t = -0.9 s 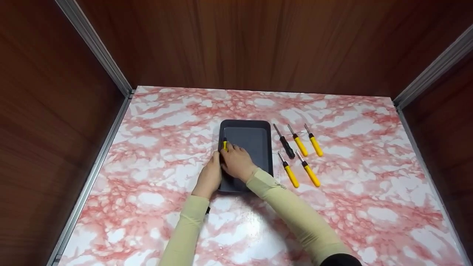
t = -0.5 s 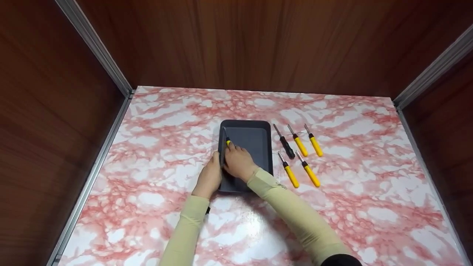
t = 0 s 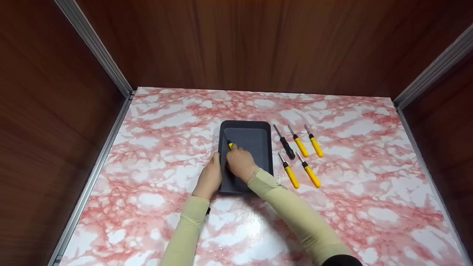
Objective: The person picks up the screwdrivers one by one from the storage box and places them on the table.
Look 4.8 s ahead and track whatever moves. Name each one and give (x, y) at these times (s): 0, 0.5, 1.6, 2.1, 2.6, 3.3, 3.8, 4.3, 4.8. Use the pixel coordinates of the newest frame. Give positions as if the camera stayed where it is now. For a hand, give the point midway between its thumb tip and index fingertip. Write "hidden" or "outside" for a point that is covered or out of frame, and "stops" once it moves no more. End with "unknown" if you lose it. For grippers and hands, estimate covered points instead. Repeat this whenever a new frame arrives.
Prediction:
yellow-handled screwdriver with black collar: (231, 146) (233, 148) (236, 149) (237, 148) (238, 147) (241, 146) (244, 144) (255, 141) (259, 141)
right hand: (235, 154) (238, 151) (241, 148) (243, 148) (245, 147) (247, 146) (251, 146) (262, 143) (267, 142)

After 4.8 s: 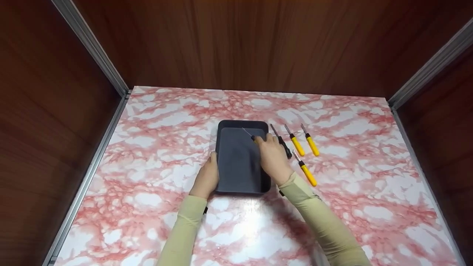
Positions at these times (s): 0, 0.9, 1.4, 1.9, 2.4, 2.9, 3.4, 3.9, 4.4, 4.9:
yellow-handled screwdriver with black collar: (256, 140) (276, 142) (289, 144) (305, 147) (312, 154) (312, 157) stops
right hand: (264, 141) (283, 145) (289, 146) (307, 151) (315, 156) stops

